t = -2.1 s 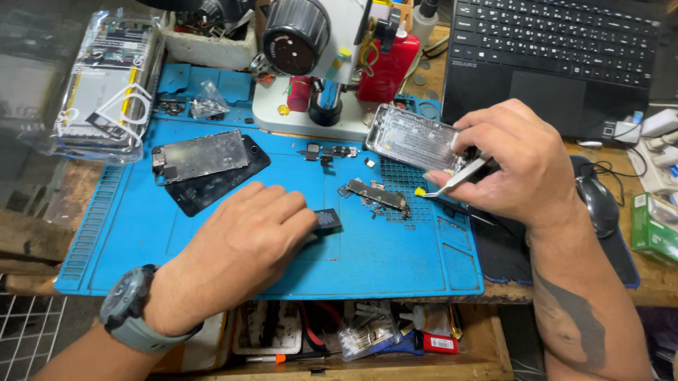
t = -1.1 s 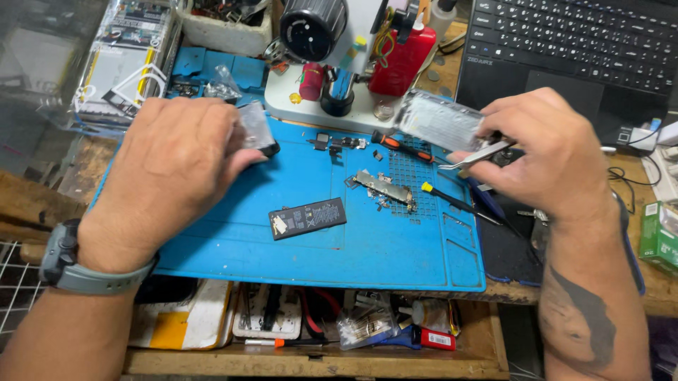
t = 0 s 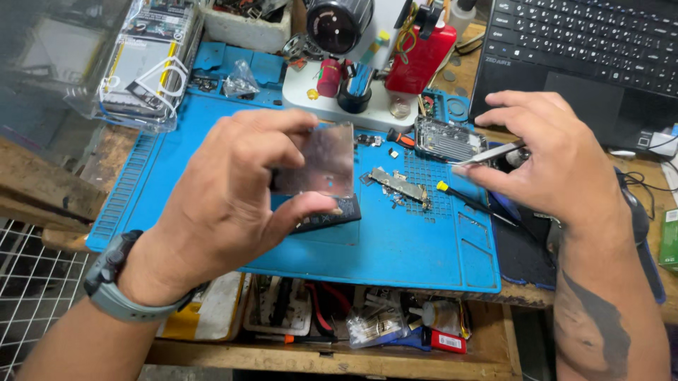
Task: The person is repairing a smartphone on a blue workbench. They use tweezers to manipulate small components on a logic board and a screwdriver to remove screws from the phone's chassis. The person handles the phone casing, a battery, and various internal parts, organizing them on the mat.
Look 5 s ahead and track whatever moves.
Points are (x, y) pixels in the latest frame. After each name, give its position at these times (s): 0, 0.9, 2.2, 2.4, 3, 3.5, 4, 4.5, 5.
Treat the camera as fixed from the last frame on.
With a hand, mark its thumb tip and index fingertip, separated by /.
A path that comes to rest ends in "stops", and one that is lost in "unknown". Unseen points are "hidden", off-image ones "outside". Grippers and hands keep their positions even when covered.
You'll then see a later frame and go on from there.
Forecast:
curved metal tweezers: (489, 155) (345, 192) (483, 250) (489, 253) (500, 275) (483, 262) (405, 223) (481, 266) (456, 261)
phone display assembly with metal backplate: (312, 161) (267, 143) (365, 219) (367, 222) (370, 225) (367, 236) (357, 230) (386, 228) (363, 237)
left hand: (333, 210)/(294, 154) (267, 214)/(182, 92) (350, 255)/(365, 189) (347, 257)/(360, 205) (353, 262)/(360, 215) (353, 267)/(356, 213) (350, 267)/(349, 189) (356, 243)/(358, 234) (348, 226)/(351, 217)
right hand: (465, 170)/(485, 123) (329, 209)/(332, 146) (429, 253)/(454, 189) (441, 257)/(463, 198) (456, 279)/(482, 217) (429, 273)/(445, 198) (379, 252)/(380, 180) (432, 259)/(439, 203) (433, 272)/(439, 224)

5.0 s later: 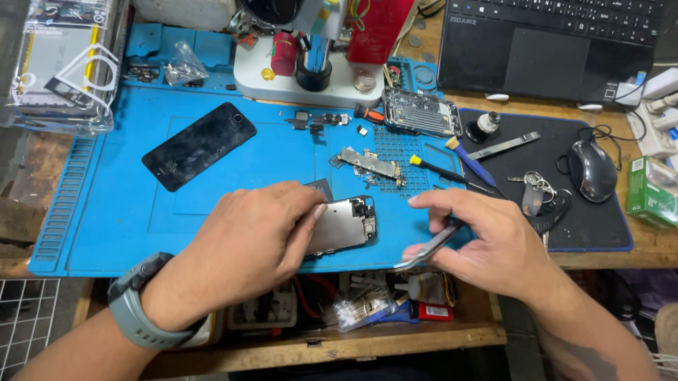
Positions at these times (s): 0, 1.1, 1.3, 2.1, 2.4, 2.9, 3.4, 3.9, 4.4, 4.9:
curved metal tweezers: (434, 243) (448, 199) stops
black screwdriver with yellow cap: (448, 175) (432, 167) (430, 166) (441, 211) (416, 218) (409, 219) (401, 233) (399, 225) (393, 223) (393, 219)
left hand: (318, 216)/(321, 205) (343, 264)/(343, 213) (341, 258)/(339, 212) (344, 256)/(348, 227) stops
right hand: (411, 253)/(414, 203) (446, 178)/(446, 161) (435, 176)/(433, 158) (430, 224)/(466, 186) (413, 234)/(456, 193) (405, 235)/(441, 200) (382, 251)/(411, 230) (391, 238)/(408, 209) (384, 235)/(398, 207) (394, 227)/(401, 192)

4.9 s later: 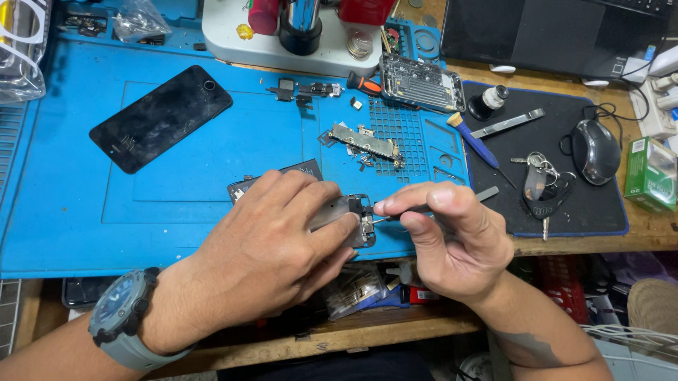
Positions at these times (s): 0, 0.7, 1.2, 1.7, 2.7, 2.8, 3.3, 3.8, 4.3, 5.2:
black screwdriver with yellow cap: (413, 214) (410, 218) (415, 210) (415, 218) (416, 216) (417, 214) (436, 186) (423, 137) (427, 137) (417, 232)
right hand: (406, 219)/(423, 183) (401, 229)/(428, 186) (405, 222)/(440, 184) (399, 232)/(438, 192) (399, 230)/(461, 193) (398, 231)/(463, 188) (423, 200)/(466, 154) (411, 145)/(431, 130) (415, 139)/(434, 130) (407, 245)/(458, 215)

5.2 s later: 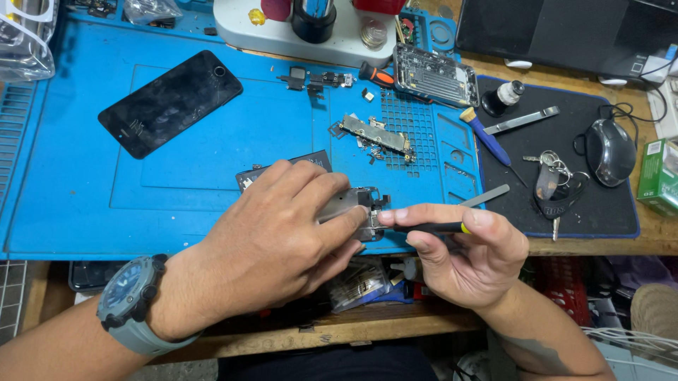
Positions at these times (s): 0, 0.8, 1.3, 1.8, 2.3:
black screwdriver with yellow cap: (429, 228) (417, 237) (417, 228) (416, 239) (426, 232)
right hand: (417, 239)/(474, 211) (392, 245)/(424, 238) (407, 241)/(433, 217) (405, 248)/(457, 227) (406, 244)/(473, 225)

